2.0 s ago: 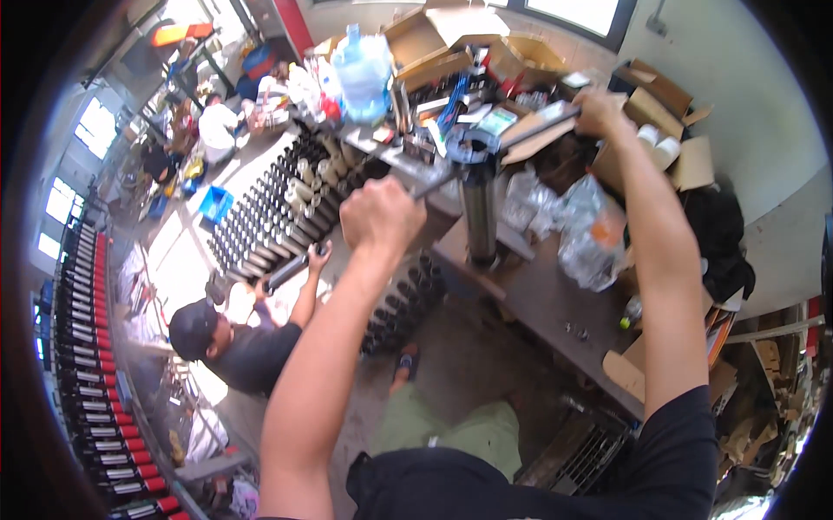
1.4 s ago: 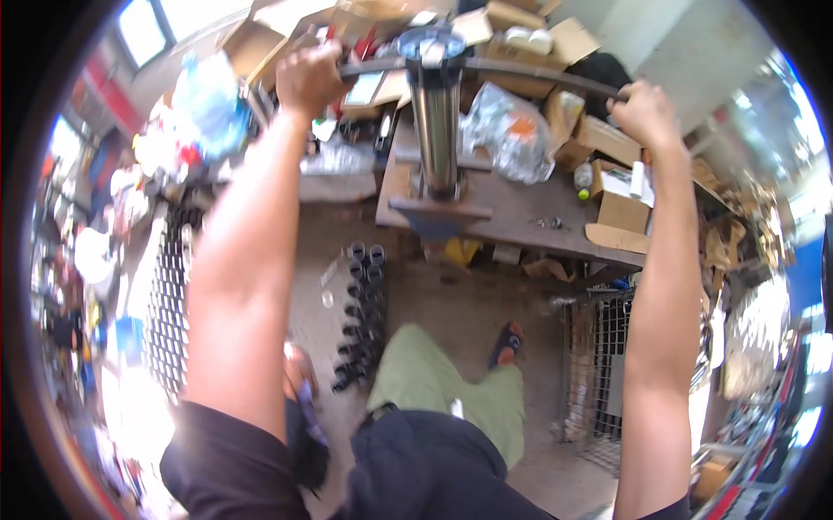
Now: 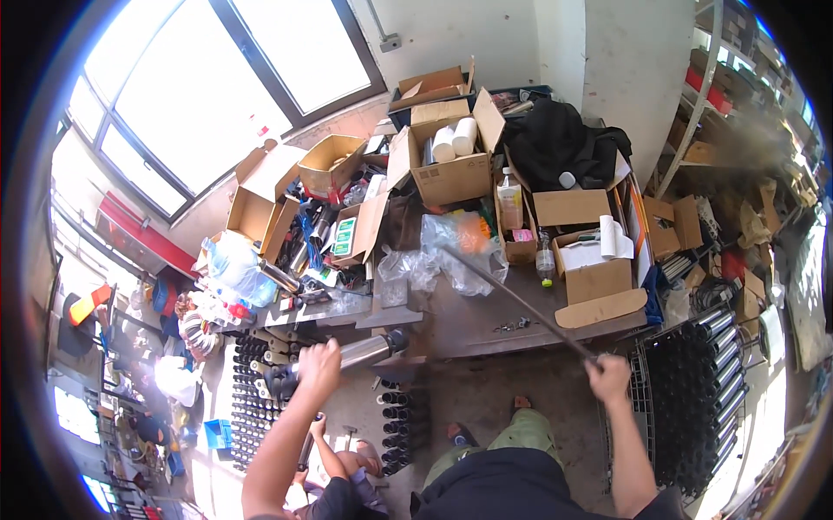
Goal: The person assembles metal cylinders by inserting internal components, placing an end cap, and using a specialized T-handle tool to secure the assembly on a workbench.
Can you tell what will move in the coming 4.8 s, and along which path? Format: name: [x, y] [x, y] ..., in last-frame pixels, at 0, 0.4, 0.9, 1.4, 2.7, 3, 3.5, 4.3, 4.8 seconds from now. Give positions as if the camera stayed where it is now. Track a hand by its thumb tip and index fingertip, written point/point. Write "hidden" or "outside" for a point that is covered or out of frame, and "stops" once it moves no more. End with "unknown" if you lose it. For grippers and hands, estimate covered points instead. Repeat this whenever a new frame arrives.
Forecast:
long metal rod: [523, 303] [516, 311] [505, 334] stops
steel cylinder with black end caps: [341, 360] [383, 399] [365, 385] [366, 364] [363, 355] [362, 354] [383, 363] [385, 359] [382, 355]
left hand: [346, 388]/[328, 362] [358, 397]/[408, 404] [339, 365]/[390, 371] [353, 352]/[406, 356] [340, 345]/[390, 356] [323, 360]/[370, 344] [358, 345]/[398, 355] [357, 337]/[393, 344] [357, 353]/[402, 347]
right hand: [587, 362]/[595, 367] [522, 370]/[526, 380] [523, 379]/[524, 383] [551, 416]/[556, 419] [532, 411]/[535, 415] [540, 418]/[542, 422] [546, 427]/[552, 429] [546, 408]/[549, 411] [538, 414]/[541, 417]

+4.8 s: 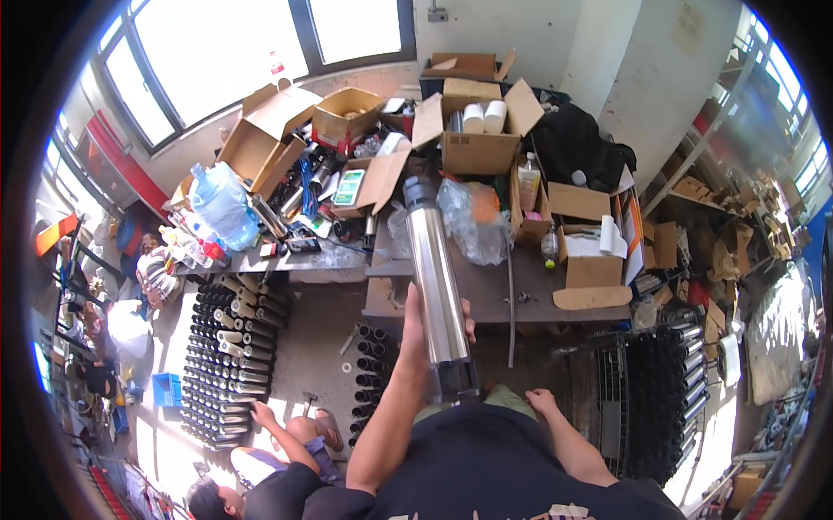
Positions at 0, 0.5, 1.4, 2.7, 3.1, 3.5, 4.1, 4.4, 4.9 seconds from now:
long metal rod: [512, 299] [512, 299] [512, 299] [512, 299] [512, 299] [518, 314] [515, 308] [528, 303] [534, 329]
steel cylinder with black end caps: [439, 289] [484, 290] [700, 446] [675, 473] hidden hidden hidden hidden hidden
steel cylinder with black end caps: hidden hidden hidden hidden hidden [377, 443] [392, 443] [382, 435] [359, 258]
left hand: [408, 284]/[457, 285] [479, 316]/[490, 302] [637, 316]/[630, 301] [558, 397]/[546, 396] [454, 452]/[446, 454] [404, 457]/[399, 461] [400, 439]/[399, 449] [403, 482]/[390, 467] [361, 237]/[351, 230]
right hand: [526, 392]/[527, 397] [519, 397]/[519, 389] [692, 448]/[684, 455] [664, 487]/[661, 490] [619, 416]/[627, 411] [538, 351]/[544, 346] [532, 336]/[533, 338] [543, 356]/[542, 364] [552, 396]/[557, 408]

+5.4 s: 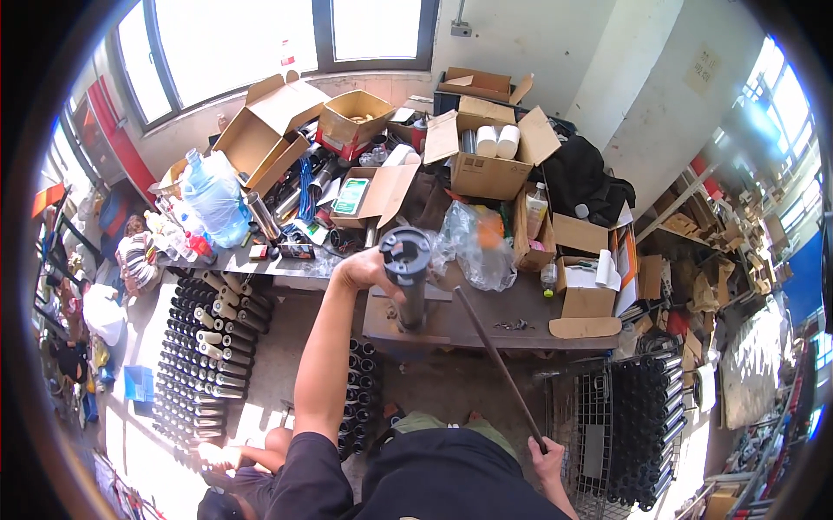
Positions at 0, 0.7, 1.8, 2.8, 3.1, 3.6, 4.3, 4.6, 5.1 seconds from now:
long metal rod: [501, 367] [449, 351] hidden [395, 298] [349, 282] [345, 281] [406, 256] [425, 255] [424, 278]
steel cylinder with black end caps: [410, 286] [391, 277] hidden [389, 286] stops
left hand: [396, 299]/[420, 265] [415, 266]/[390, 241] [387, 299]/[382, 308] [341, 191]/[337, 199] [428, 192]/[425, 148] [306, 390]/[290, 396] [332, 240]/[320, 245] [341, 228]/[331, 236] [344, 224]/[327, 213]
right hand: [532, 439]/[538, 451] [516, 451]/[530, 405] [463, 158]/[473, 154] [453, 405]/[477, 418] [265, 377]/[265, 388] [409, 192]/[395, 165] [540, 248]/[549, 255] [555, 250]/[564, 256] [541, 308]/[554, 320]

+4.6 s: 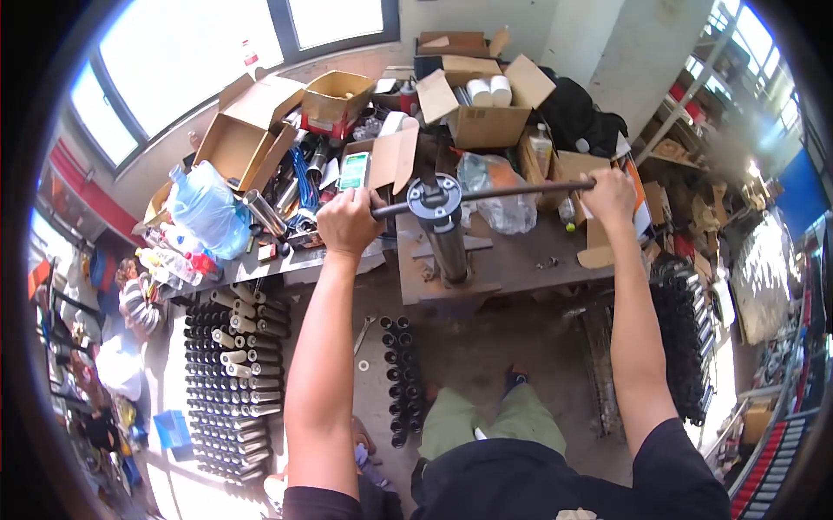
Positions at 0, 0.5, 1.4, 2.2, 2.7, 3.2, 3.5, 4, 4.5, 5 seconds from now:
long metal rod: [471, 196] [481, 217] [544, 272] [535, 262] stops
steel cylinder with black end caps: [445, 238] [445, 238] [536, 242] [504, 272] [503, 267] [543, 260] [580, 244] [580, 260] [579, 263] [586, 258]
left hand: [372, 191]/[363, 202] [370, 188]/[351, 180] [546, 266]/[562, 247] [485, 273]/[527, 272] [478, 270]/[532, 269] [533, 259]/[567, 264] [567, 235]/[593, 249] [567, 248]/[599, 261] [565, 247]/[602, 264] [585, 259]/[607, 255]
right hand: [583, 175]/[591, 180] [587, 228]/[599, 238] [542, 329]/[548, 342] [568, 355]/[568, 361] [553, 361]/[553, 368] [559, 326]/[549, 322] [599, 347]/[593, 349] [584, 353]/[581, 355] [576, 352]/[573, 354] [588, 346]/[581, 344]

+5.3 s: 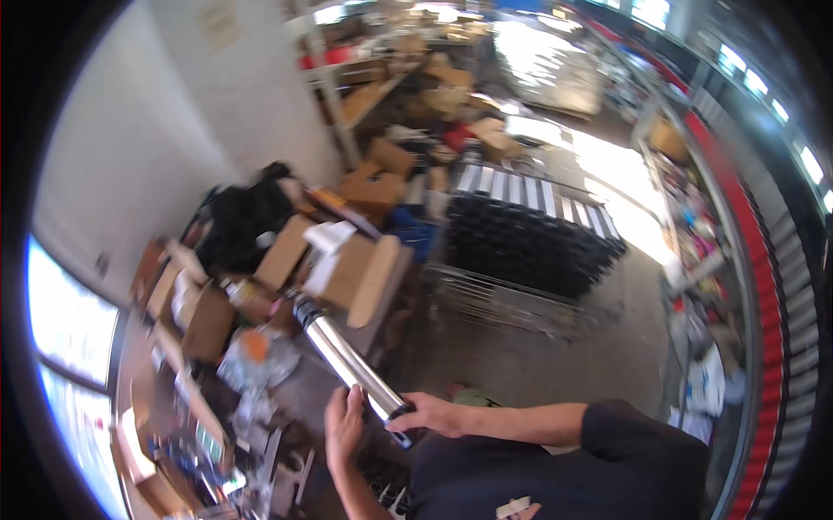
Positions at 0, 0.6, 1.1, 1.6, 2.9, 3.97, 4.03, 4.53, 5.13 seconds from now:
long metal rod: [310, 390] [310, 390] [310, 390] [310, 390] [336, 380] [303, 437] [303, 440] outside [230, 394]
steel cylinder with black end caps: [351, 368] [586, 234] [568, 210] hidden hidden hidden hidden hidden hidden
steel cylinder with black end caps: hidden hidden hidden hidden outside [254, 468] [251, 467] [244, 468] [266, 460]
left hand: [344, 390]/[352, 385] [212, 402]/[243, 366] [323, 321]/[328, 319] [409, 483]/[408, 488] outside [261, 479]/[236, 461] [250, 468]/[232, 461] [236, 458]/[218, 461] [250, 439]/[233, 447]
right hand: [391, 427]/[383, 421] [577, 263]/[582, 268] [575, 232]/[583, 230] [480, 321]/[484, 308] [413, 362]/[417, 363] [430, 414]/[450, 410] [426, 413]/[443, 409] [361, 481]/[335, 480] [202, 343]/[211, 336]

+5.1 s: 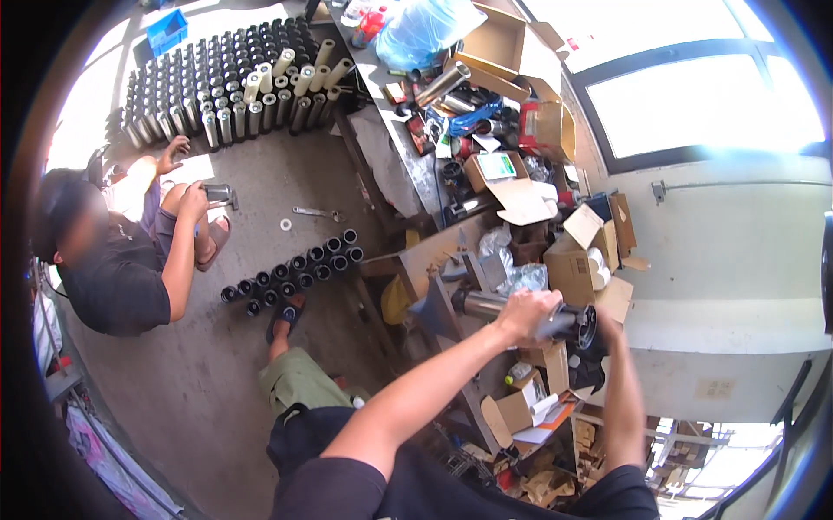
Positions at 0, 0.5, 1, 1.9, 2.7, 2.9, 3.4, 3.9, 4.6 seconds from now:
long metal rod: [568, 321] [665, 350] [575, 309] [595, 296] [635, 397] [627, 413] [619, 472] [557, 406] [562, 412]
steel cylinder with black end caps: [514, 312] [531, 272] [520, 277] [520, 277] [520, 277] [505, 260] [444, 264] [490, 375] [549, 352]
left hand: [552, 337]/[556, 307] [541, 303]/[556, 279] [450, 335]/[432, 328] [529, 174]/[512, 169] [504, 243]/[519, 232] [475, 283]/[505, 271] [410, 287]/[424, 240] [475, 342]/[487, 390] [544, 322]/[542, 368]
right hand: [595, 306]/[588, 311] [486, 390]/[478, 418] [572, 249]/[598, 238] [587, 351]/[581, 362] [546, 371]/[542, 373] [570, 388]/[566, 389] [460, 447]/[454, 454] [437, 380]/[430, 383] [384, 433]/[378, 439]

